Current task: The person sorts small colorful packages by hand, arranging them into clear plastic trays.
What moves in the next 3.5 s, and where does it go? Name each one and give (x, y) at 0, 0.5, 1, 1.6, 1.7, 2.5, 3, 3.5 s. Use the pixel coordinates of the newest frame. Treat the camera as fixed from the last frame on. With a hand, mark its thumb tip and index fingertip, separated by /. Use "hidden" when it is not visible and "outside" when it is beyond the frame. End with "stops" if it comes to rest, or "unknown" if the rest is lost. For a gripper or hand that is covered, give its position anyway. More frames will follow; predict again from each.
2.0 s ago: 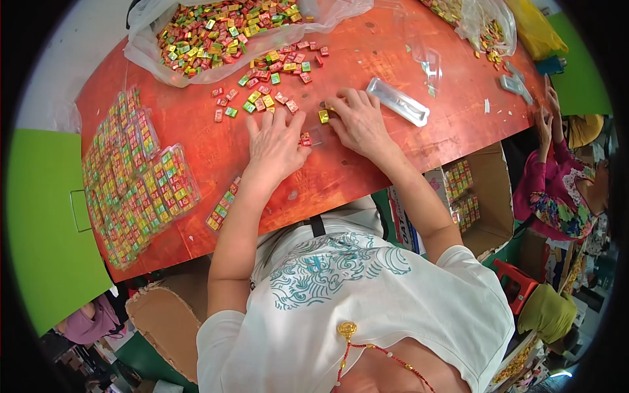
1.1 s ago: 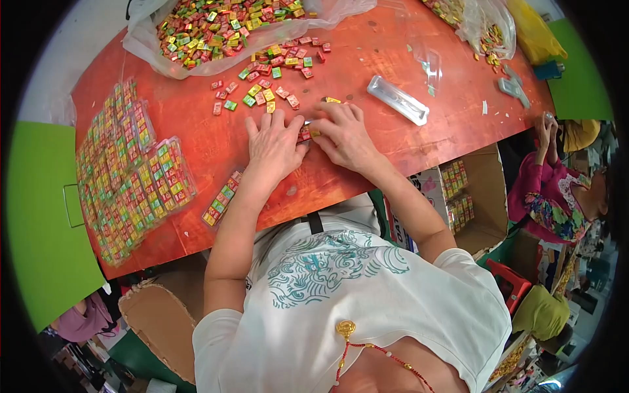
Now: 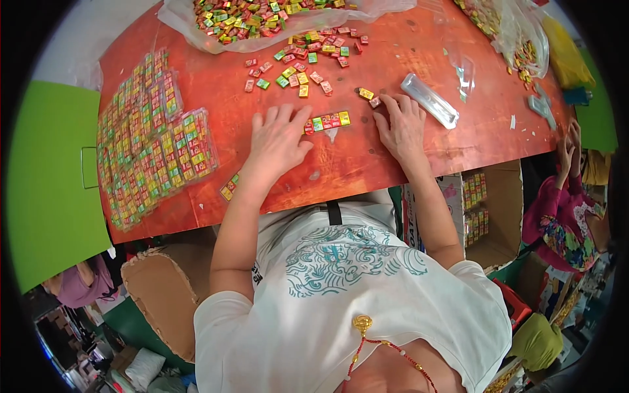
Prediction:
clear plastic tray: (325, 123) (328, 122) (324, 123) (323, 121) (322, 120) (308, 121) (301, 120) (298, 120)
left hand: (305, 143)/(306, 109) (302, 131)/(307, 112) (305, 127)/(308, 109) (306, 125)/(314, 111) (307, 124)/(314, 109) (296, 135)/(297, 116) (301, 141)/(302, 135) (297, 145)/(302, 133)
right hand: (379, 115)/(383, 96) (359, 127)/(360, 101) (334, 135)/(329, 110) (339, 133)/(329, 110) (339, 133)/(329, 110) (324, 128)/(316, 107) (314, 125)/(308, 112) (310, 123)/(305, 109)

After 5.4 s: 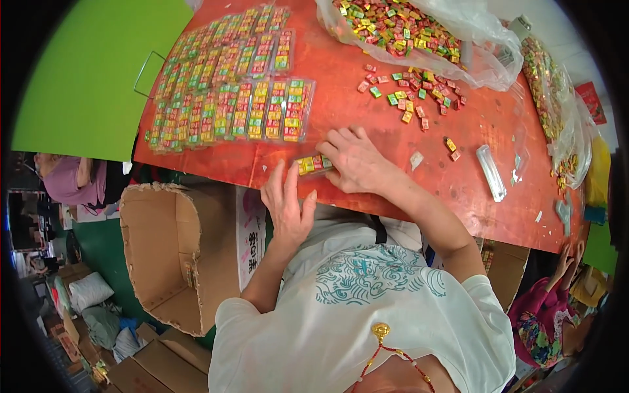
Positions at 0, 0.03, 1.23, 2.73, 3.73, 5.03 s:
stack of clear plastic trays: (490, 173) (490, 173) (491, 171) (427, 158) (331, 56) (337, 63)
clear plastic tray: (314, 164) (314, 162) (347, 158) stops
left hand: (311, 192)/(292, 163) (311, 192)/(293, 163) (422, 191)/(437, 164) (411, 176)/(420, 135) (327, 67)/(321, 44) (481, 153)/(493, 135)
right hand: (333, 174)/(322, 146) (333, 175)/(322, 145) (467, 171)/(485, 155) (511, 135)/(528, 138) (492, 93)/(495, 87) (495, 155)/(504, 147)

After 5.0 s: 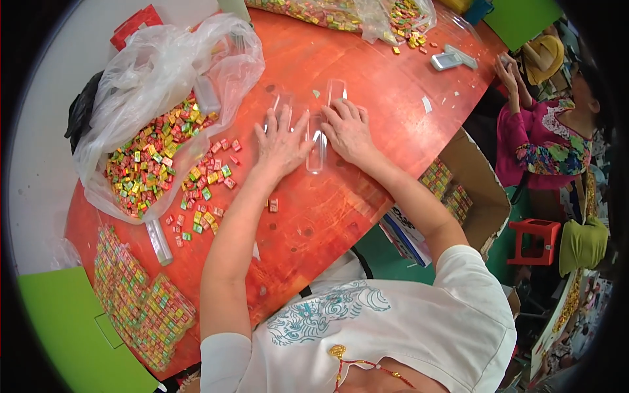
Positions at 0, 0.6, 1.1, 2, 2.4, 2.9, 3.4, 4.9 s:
clear plastic tray: hidden hidden (325, 219) (339, 217) stops
clear plastic tray: (281, 110) (282, 111) (299, 127) (298, 135) stops
left hand: (311, 142)/(304, 112) (303, 140)/(303, 113) (316, 163)/(328, 139) (278, 214)/(267, 194) (221, 231)/(213, 220) (216, 231)/(208, 224) (209, 233)/(201, 225) (228, 226)/(213, 210)
right hand: (323, 126)/(323, 108) (335, 135)/(328, 117) (323, 192)/(323, 173) (306, 159)/(300, 139) (247, 210)/(245, 198) (230, 213)/(221, 204) (225, 214)/(215, 207) (248, 226)/(241, 215)

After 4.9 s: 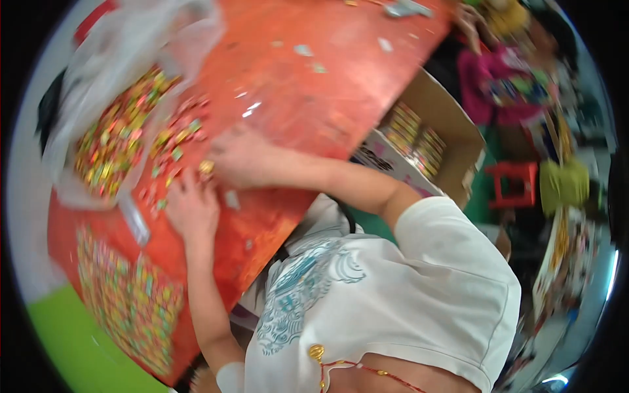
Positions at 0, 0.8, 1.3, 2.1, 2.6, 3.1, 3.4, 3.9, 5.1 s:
clear plastic tray: (325, 141) (325, 141) (325, 141) (325, 141) (335, 145) (255, 204) (255, 204) (255, 204) (254, 191)
small yellow package: hidden (238, 147) (219, 151) (220, 153) (220, 153) (220, 153) (221, 152) hidden hidden
row of small colorful packages: hidden hidden (213, 175) (213, 177) (210, 175) (213, 171) (216, 167) (221, 171) (257, 185)
left hand: (209, 181)/(192, 166) (217, 171)/(201, 157) (217, 198)/(196, 188) (220, 197)/(199, 182) (217, 197)/(197, 182) (218, 193)/(199, 180) (220, 187)/(205, 178) (221, 190)/(212, 184) (288, 212)/(249, 190)
right hand: (230, 175)/(222, 165) (250, 150)/(245, 142) (226, 148)/(230, 140) (240, 144)/(231, 140) (328, 161)/(314, 152) (244, 166)/(224, 159) (234, 158)/(210, 152) (231, 169)/(218, 163) (268, 171)/(259, 164)

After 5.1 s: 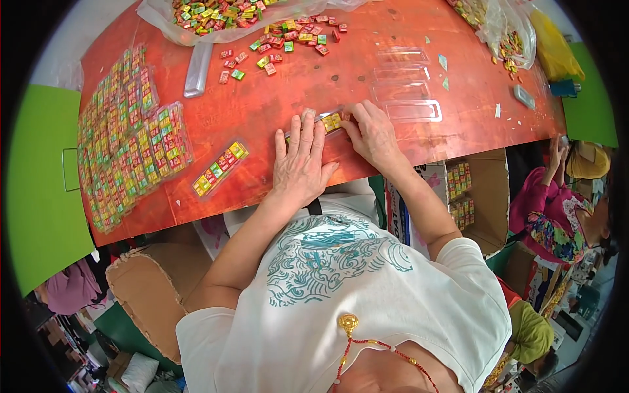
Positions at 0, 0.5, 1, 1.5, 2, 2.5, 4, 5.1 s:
clear plastic tray: (320, 127) (321, 125) (313, 128) (310, 128) (322, 122) (265, 158) (221, 168) (221, 168)
row of small colorful packages: (327, 124) (328, 123) (312, 128) (310, 128) (329, 122) (269, 155) (221, 168) (221, 168)
left hand: (333, 166)/(317, 123) (333, 165)/(321, 122) (296, 155)/(276, 114) (309, 165)/(290, 126) (320, 141)/(321, 113) (259, 176)/(255, 146) (231, 115)/(224, 81) (263, 101)/(261, 86)
right hand: (346, 120)/(345, 108) (345, 119)/(352, 114) (344, 118)/(352, 117) (332, 130)/(326, 114) (355, 122)/(353, 103) (359, 118)/(355, 101) (315, 80)/(308, 61) (310, 93)/(316, 85)

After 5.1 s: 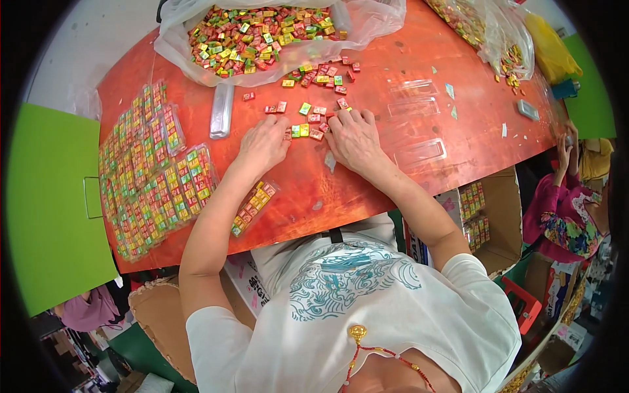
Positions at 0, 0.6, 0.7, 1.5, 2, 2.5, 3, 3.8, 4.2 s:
clear plastic tray: (421, 153) (421, 153) (421, 153) (421, 153) (425, 149) (341, 186) (326, 170) stops
row of small colorful packages: (299, 131) (299, 132) (299, 132) (298, 130) (297, 130) (300, 129) (301, 130) (307, 134) (326, 167)
left hand: (286, 142)/(283, 127) (270, 127)/(264, 117) (271, 130)/(264, 122) (284, 145)/(278, 128) (278, 146)/(278, 122) (279, 144)/(281, 124) (284, 141)/(284, 123) (292, 139)/(294, 126) (310, 168)/(315, 156)
right hand: (330, 133)/(335, 126) (328, 134)/(331, 122) (329, 135)/(331, 123) (316, 133)/(318, 113) (403, 165)/(402, 145) (335, 195)/(326, 180) (322, 133)/(315, 118) (322, 137)/(327, 129) (340, 182)/(342, 161)

